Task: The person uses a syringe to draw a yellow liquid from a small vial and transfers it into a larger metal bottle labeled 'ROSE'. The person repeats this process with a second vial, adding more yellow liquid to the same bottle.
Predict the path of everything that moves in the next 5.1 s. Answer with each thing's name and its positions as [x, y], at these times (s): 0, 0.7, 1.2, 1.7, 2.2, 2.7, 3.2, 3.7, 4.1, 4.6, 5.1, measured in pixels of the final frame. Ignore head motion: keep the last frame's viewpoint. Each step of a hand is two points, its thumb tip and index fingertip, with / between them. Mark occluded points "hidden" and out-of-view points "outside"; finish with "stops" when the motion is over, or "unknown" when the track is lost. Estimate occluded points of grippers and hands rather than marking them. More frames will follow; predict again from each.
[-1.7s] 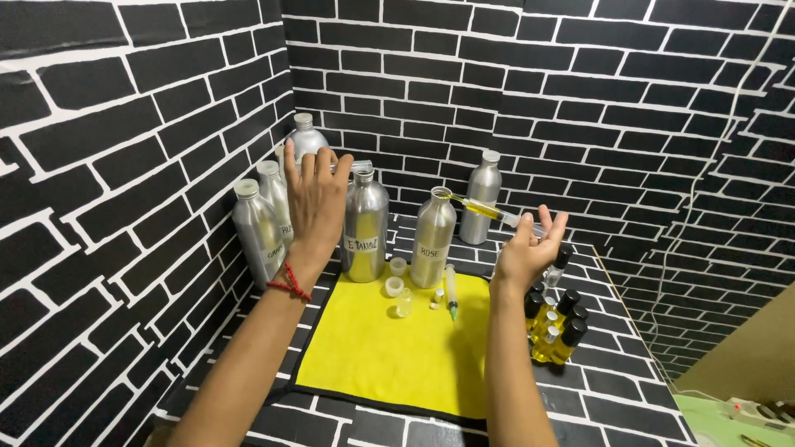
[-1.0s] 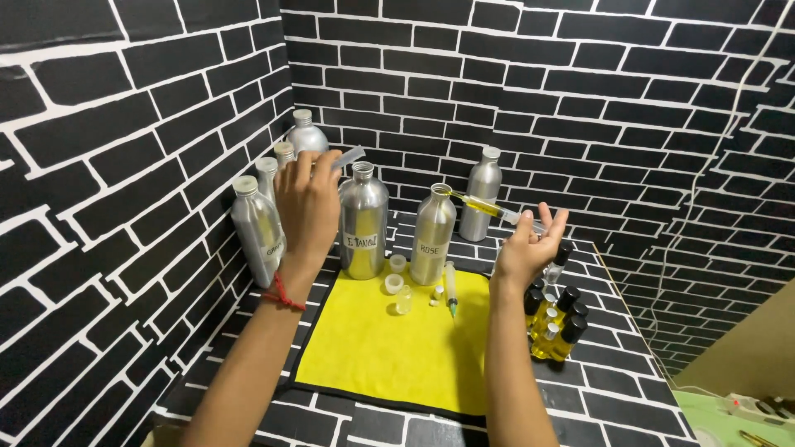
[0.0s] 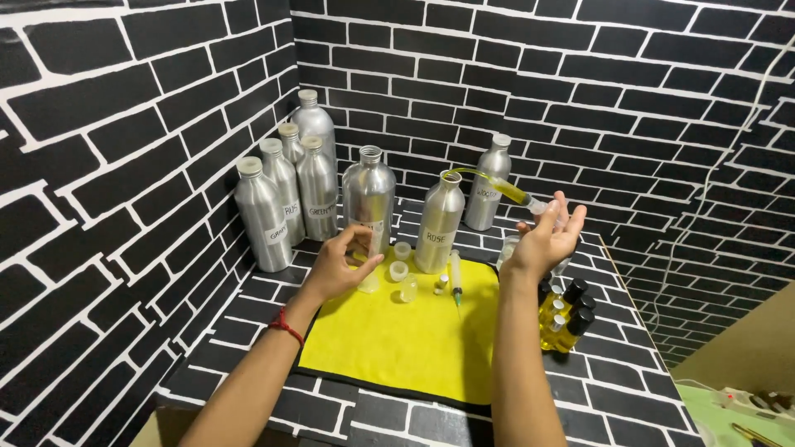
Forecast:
large plastic syringe with tube: [525, 200] [529, 198] [519, 203] [501, 208] [498, 211] [485, 212] [475, 208] [474, 208] [469, 209] [475, 203] [476, 202]
right hand: [557, 205]/[585, 208] [565, 200]/[589, 194] [554, 197]/[573, 184] [533, 197]/[552, 183] [529, 199]/[548, 183] [514, 195]/[537, 182] [488, 201]/[534, 179] [491, 197]/[541, 185] [480, 198]/[530, 184] [491, 199]/[546, 184] [495, 199]/[549, 181]

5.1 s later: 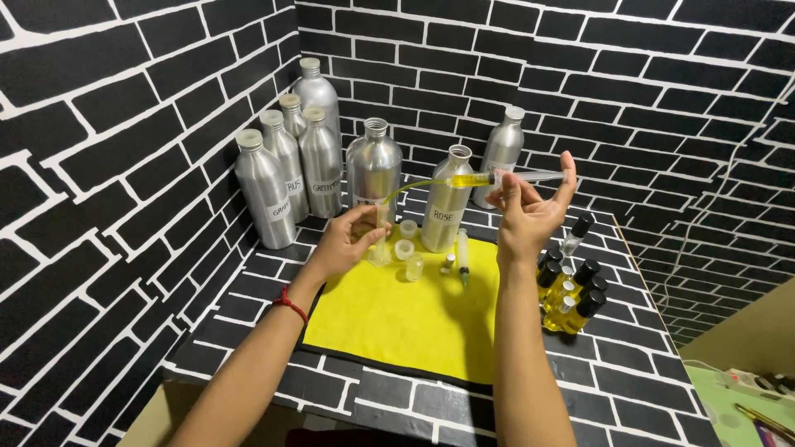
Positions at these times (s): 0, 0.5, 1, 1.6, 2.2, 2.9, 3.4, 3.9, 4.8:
left hand: [386, 232]/[387, 212] [386, 232]/[386, 211] [386, 232]/[387, 212] [387, 232]/[387, 212] [387, 250]/[388, 215] [389, 250]/[388, 218] [389, 249]/[387, 218] [389, 250]/[388, 218] [386, 252]/[382, 233]
right hand: [507, 175]/[567, 156] [510, 175]/[559, 155] [511, 175]/[551, 153] [513, 177]/[545, 156] [517, 174]/[541, 154] [520, 175]/[536, 155] [519, 173]/[530, 156] [528, 175]/[545, 155] [526, 173]/[539, 159]

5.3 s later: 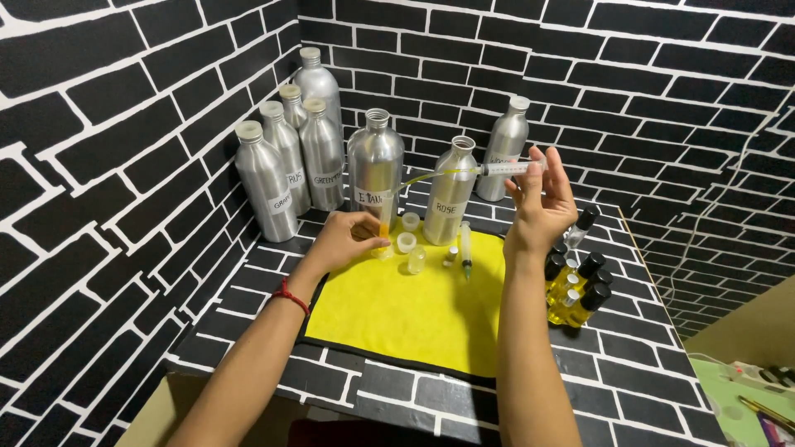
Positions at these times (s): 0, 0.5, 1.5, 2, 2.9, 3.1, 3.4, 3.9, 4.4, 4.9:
large plastic syringe with tube: [509, 168] [509, 165] [510, 168] [498, 165] [531, 177] [530, 183] [528, 181] [529, 182] [529, 184] [525, 176]
right hand: [535, 164]/[554, 149] [530, 161]/[555, 144] [541, 160]/[566, 144] [528, 153]/[525, 142] [601, 168]/[577, 135] [585, 166]/[572, 152] [589, 163]/[559, 145] [586, 165]/[568, 149] [613, 173]/[563, 131] [580, 156]/[562, 146]

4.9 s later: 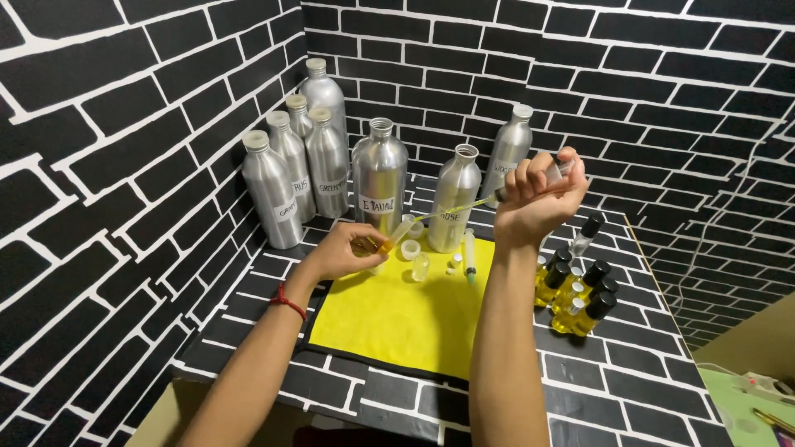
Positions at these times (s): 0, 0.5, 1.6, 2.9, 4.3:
large plastic syringe with tube: [528, 184] [533, 188] [535, 190] [536, 188] [543, 192]
right hand: [582, 163]/[564, 154] [626, 186]/[570, 122] [587, 163]/[575, 154] [605, 166]/[571, 132] [603, 176]/[581, 166]

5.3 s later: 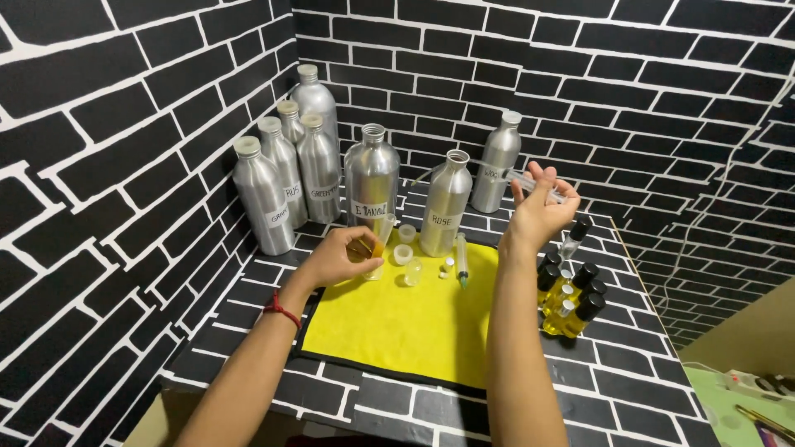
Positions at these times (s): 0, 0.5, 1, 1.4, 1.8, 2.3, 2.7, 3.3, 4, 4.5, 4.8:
large plastic syringe with tube: [532, 185] [495, 207] [488, 237] [467, 250] [458, 259] [469, 244] stops
left hand: [382, 265]/[380, 248] [383, 258]/[380, 239] [385, 247]/[383, 233] [387, 253]/[385, 234] [385, 251]/[385, 238] [379, 248]/[381, 237] [377, 251]/[381, 241] [382, 257]/[391, 247] stops
right hand: [556, 167]/[559, 182] [522, 193]/[521, 203] [476, 236]/[478, 229] [466, 256]/[465, 237] [448, 270]/[443, 248] [423, 287]/[422, 262] [412, 277]/[419, 265] [422, 282]/[423, 264] stops

